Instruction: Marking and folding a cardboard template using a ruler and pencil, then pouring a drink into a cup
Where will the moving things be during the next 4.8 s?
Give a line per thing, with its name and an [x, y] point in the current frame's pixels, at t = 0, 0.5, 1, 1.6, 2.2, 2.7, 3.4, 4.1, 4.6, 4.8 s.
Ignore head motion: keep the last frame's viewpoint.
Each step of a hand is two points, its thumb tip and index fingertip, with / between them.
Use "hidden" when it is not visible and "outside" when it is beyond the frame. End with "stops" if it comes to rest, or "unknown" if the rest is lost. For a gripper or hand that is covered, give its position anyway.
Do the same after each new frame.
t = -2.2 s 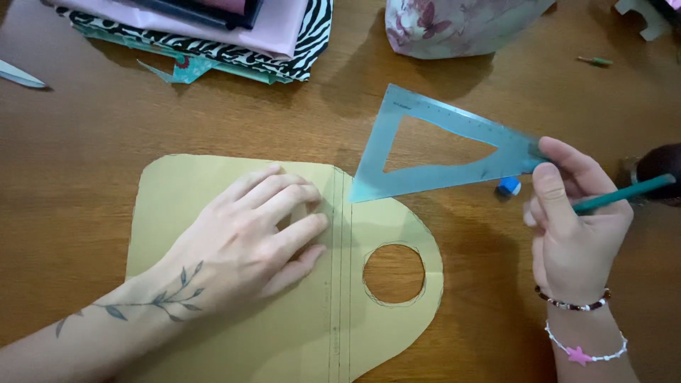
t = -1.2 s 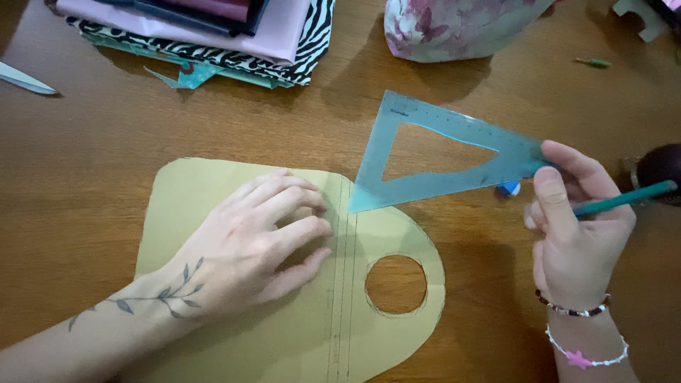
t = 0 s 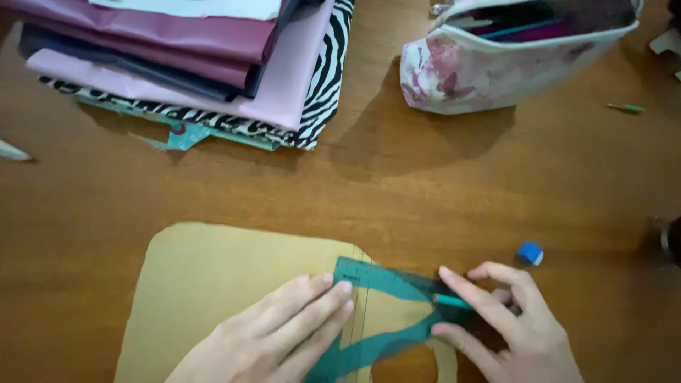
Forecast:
translucent teal set square ruler: [381, 315] [392, 300] [394, 303] [395, 296] [385, 287] [387, 283] [387, 283] [393, 304] [394, 312] [394, 310]
teal pencil: [473, 309] [484, 301] [489, 305] [583, 324] [427, 265] [422, 258] [422, 258] [468, 227] [495, 327] [474, 321]
left hand: [314, 332]/[350, 303] [326, 312]/[351, 291] [328, 318]/[357, 298] [318, 326]/[354, 300] [325, 310]/[354, 294] [332, 311]/[355, 291] [338, 302]/[356, 287] [336, 312]/[355, 299] [321, 333]/[359, 302] [325, 334]/[360, 304]
right hand: [439, 327]/[447, 273] [455, 298]/[452, 269] [458, 302]/[457, 271] [589, 308]/[575, 295] [363, 257]/[369, 261] [360, 258]/[364, 257] [361, 256]/[364, 257] [398, 227]/[407, 222] [442, 311]/[439, 289] [411, 334]/[417, 278]

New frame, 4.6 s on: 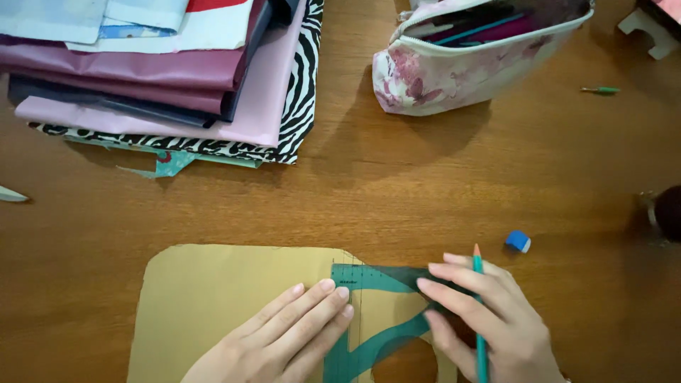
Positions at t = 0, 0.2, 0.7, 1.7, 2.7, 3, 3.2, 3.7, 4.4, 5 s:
translucent teal set square ruler: [383, 313] [384, 311] [373, 330] outside outside outside outside stops
teal pencil: [480, 319] [462, 314] [456, 331] outside [422, 382] [422, 379] [423, 380] stops
tan cardboard template with round hole: [285, 340] [285, 340] [267, 304] [266, 298] [256, 300] stops
left hand: [315, 341]/[349, 307] [319, 341]/[350, 309] outside/[283, 241] outside/[277, 252] outside/[335, 311] outside/[334, 311] outside/[334, 313] outside/[334, 313] outside/[334, 313] outside/[333, 313]
right hand: [430, 308]/[424, 287] [403, 333]/[404, 278] [396, 356]/[395, 300] outside outside outside outside outside stops

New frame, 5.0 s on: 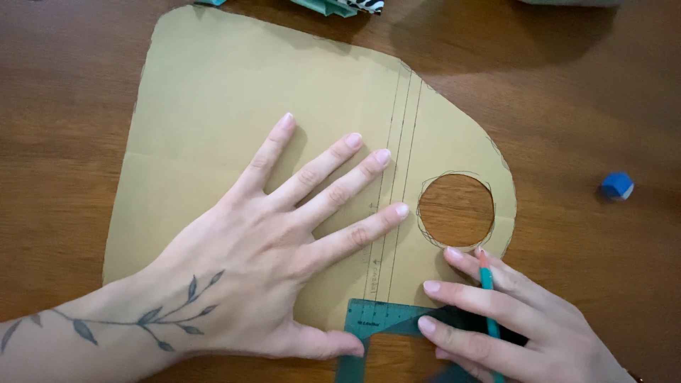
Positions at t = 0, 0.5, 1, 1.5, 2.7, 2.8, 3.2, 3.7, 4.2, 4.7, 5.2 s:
teal pencil: [492, 321] [492, 320] [491, 319] [492, 320] [492, 321] [492, 320] [492, 321] [492, 320] [493, 321] [494, 318] [474, 314]
right hand: [444, 348]/[423, 324] [444, 345]/[423, 324] [442, 349]/[423, 323] [441, 348]/[423, 322] [444, 348]/[423, 324] [445, 347]/[423, 325] [442, 351]/[424, 327] [445, 349]/[424, 326] [441, 351]/[422, 325] [439, 361]/[425, 324] [380, 309]/[391, 305]

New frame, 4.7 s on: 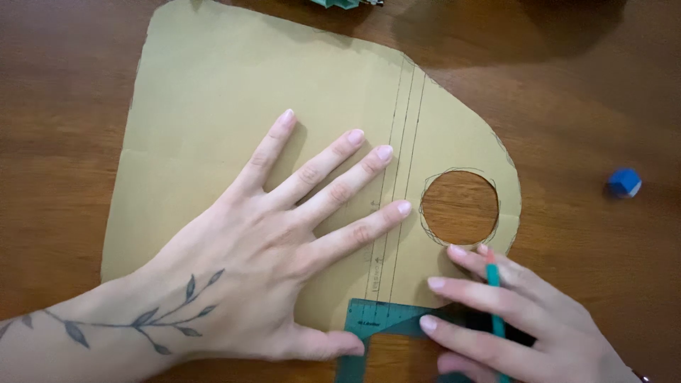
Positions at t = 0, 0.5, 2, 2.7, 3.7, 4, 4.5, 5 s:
translucent teal set square ruler: [392, 332] [380, 338] [385, 339] [395, 306] [319, 306] [303, 240] [289, 224] [276, 258]
teal pencil: [497, 317] [477, 314] [506, 304] [509, 290] [517, 285] [503, 285] [501, 282] [508, 285]
left hand: [362, 354]/[412, 206] [361, 358]/[411, 208] [363, 355]/[414, 206] outside/[401, 245] [283, 265]/[339, 245] [347, 345]/[329, 170] [313, 274]/[188, 211] [284, 241]/[212, 317]
right hand: [440, 360]/[426, 323] [381, 309]/[392, 305] [411, 296]/[415, 297] [453, 284]/[428, 251] [488, 277]/[458, 283] [480, 273]/[447, 258] [472, 272]/[448, 253] [495, 263]/[463, 229]

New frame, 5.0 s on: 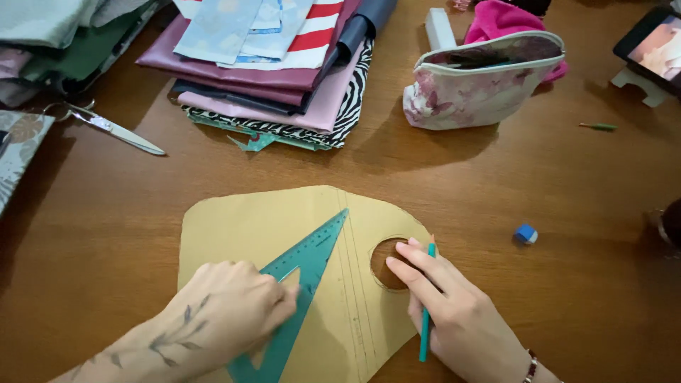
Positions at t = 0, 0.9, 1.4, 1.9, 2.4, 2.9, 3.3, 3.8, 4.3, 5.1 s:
translucent teal set square ruler: [285, 296] [316, 295] [318, 288] [320, 287] [320, 287] [322, 288] [321, 288] [321, 290] stops
teal pencil: [428, 298] [396, 337] [395, 328] [398, 327] [398, 328] [398, 329] [398, 329] [426, 337] [404, 321] [397, 310]
left hand: [291, 285]/[243, 335] [335, 338]/[315, 215] [336, 340]/[321, 215] [335, 340]/[322, 214] [337, 341]/[320, 214] [336, 343]/[316, 211] [337, 344]/[317, 211] [338, 348]/[316, 213] stops
right hand: [421, 286]/[393, 263] [367, 348]/[347, 328] [370, 348]/[348, 327] [364, 342]/[357, 322] [365, 340]/[358, 322] [364, 340]/[356, 322] [366, 342]/[357, 323] [402, 316]/[393, 339] [369, 338]/[371, 330] [359, 330]/[357, 322]

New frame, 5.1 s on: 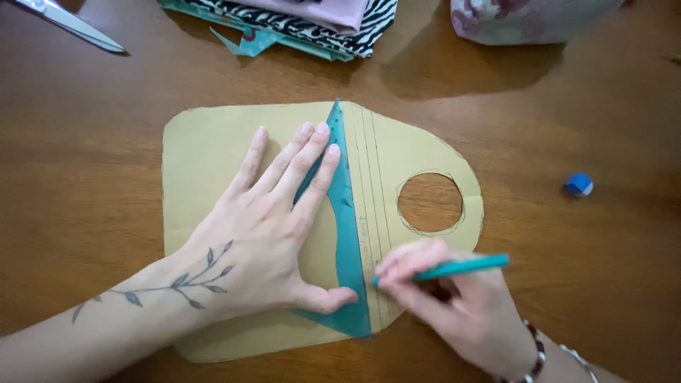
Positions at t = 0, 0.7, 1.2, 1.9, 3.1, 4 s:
translucent teal set square ruler: [338, 245] [338, 249] [338, 249] [323, 260] [578, 148] [537, 127]
teal pencil: [439, 270] [393, 87] [384, 94] [478, 371] [670, 221] [520, 252]
tan cardboard template with round hole: [314, 221] [314, 221] [314, 221] [314, 221] [432, 290] hidden
left hand: [355, 303]/[336, 148] [355, 304]/[333, 151] [355, 306]/[333, 151] [351, 311]/[349, 158] outside/[383, 280] unknown
right hand: [388, 290]/[388, 281] [346, 99]/[359, 100] [344, 98]/[351, 103] [448, 331]/[407, 317] [670, 187]/[564, 164] [433, 253]/[443, 256]

